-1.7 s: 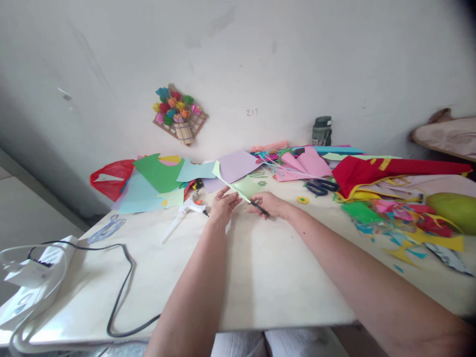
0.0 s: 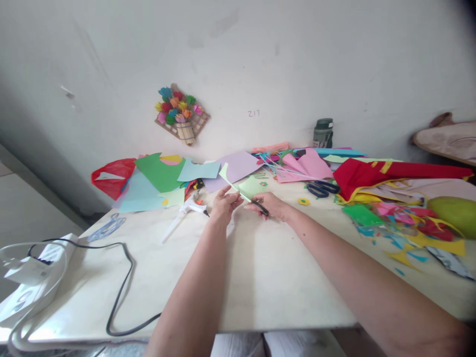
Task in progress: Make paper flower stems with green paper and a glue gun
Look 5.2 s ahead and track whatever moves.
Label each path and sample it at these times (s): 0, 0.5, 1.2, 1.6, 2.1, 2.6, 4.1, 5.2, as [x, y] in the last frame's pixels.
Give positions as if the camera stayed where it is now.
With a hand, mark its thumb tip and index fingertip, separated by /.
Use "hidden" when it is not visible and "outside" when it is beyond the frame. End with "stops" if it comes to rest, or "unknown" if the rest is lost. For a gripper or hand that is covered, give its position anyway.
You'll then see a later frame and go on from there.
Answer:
light green paper strip with a wide end: [234, 187] [233, 190] [232, 194] stops
light green paper piece: [251, 185] [249, 187] [246, 191] [245, 191] [245, 192] stops
left hand: [238, 194]/[231, 186] [233, 191]/[231, 188] [227, 189]/[227, 189] [224, 188]/[225, 188] [224, 188]/[225, 188] [223, 188]/[225, 188] [223, 188]/[224, 191] [222, 188]/[222, 191]
right hand: [247, 208]/[249, 207] [248, 210]/[250, 208] [248, 212]/[251, 211] [249, 211]/[252, 211] stops

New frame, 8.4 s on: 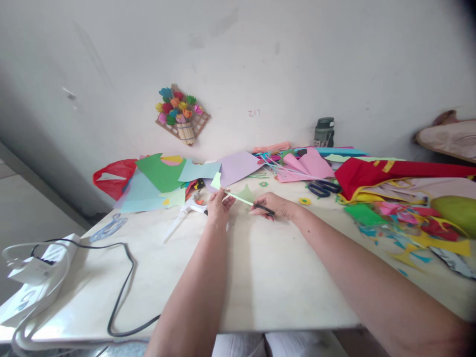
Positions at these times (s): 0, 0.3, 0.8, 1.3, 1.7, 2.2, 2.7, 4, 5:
black-handled scissors: [259, 206] [258, 207] [258, 207] [258, 206] [258, 206] [258, 206] [258, 206] [261, 192] [275, 189]
light green paper piece: [245, 194] [245, 195] [245, 196] [245, 196] [245, 195] [246, 194] [247, 194] [247, 190] [236, 189]
right hand: [251, 213]/[253, 213] [251, 213]/[253, 213] [251, 216]/[254, 214] [251, 215]/[255, 214] [250, 214]/[255, 214] [250, 214]/[254, 213] [250, 214]/[254, 213] [255, 200]/[257, 201] [262, 189]/[267, 193]

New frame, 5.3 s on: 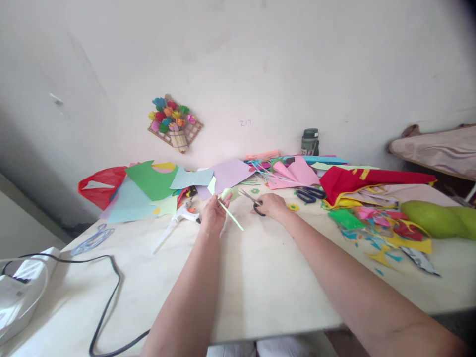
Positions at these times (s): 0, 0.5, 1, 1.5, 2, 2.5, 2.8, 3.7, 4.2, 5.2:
light green paper strip with a wide end: [225, 209] [217, 213] [230, 213] [238, 209] [243, 208] [243, 210] [244, 209] [235, 210] [239, 210] [226, 205]
light green paper piece: [226, 194] [226, 192] [245, 196] [329, 206] [328, 221] stops
left hand: [218, 195]/[217, 197] [215, 196]/[215, 194] [228, 197]/[228, 197] [231, 199]/[232, 198] [231, 198]/[233, 198] [239, 201]/[238, 211] [227, 196]/[229, 203] [218, 196]/[217, 202] [221, 196]/[221, 202] [208, 198]/[207, 203]
right hand: [252, 212]/[259, 207] [256, 206]/[258, 204] [250, 199]/[254, 204] [270, 185]/[268, 187] [241, 208]/[244, 214] [242, 209]/[244, 214] [243, 208]/[246, 212] [242, 218]/[248, 220] [240, 211]/[242, 217] [253, 214]/[258, 218]

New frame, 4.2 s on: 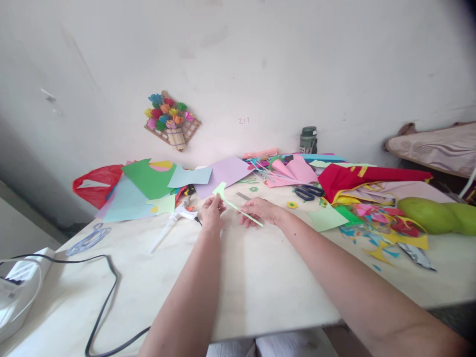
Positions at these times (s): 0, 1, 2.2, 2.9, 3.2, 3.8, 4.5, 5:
black-handled scissors: [248, 198] [248, 198] [251, 203] [250, 207] [249, 206] [248, 208] [247, 206] [243, 209]
light green paper strip with a wide end: [237, 208] [225, 203] [240, 205] [238, 203] [237, 204] [235, 204] [233, 202] [231, 202]
left hand: [220, 194]/[219, 200] [206, 196]/[205, 202] [224, 195]/[224, 198] [222, 196]/[221, 197] [221, 196]/[220, 196] [221, 197]/[219, 197] [215, 198]/[214, 198] [216, 198]/[215, 198]
right hand: [239, 209]/[241, 215] [252, 212]/[257, 216] [246, 205]/[244, 205] [247, 210]/[248, 214] [246, 210]/[249, 215] [243, 211]/[247, 215] [247, 203]/[250, 213] [241, 210]/[239, 214]

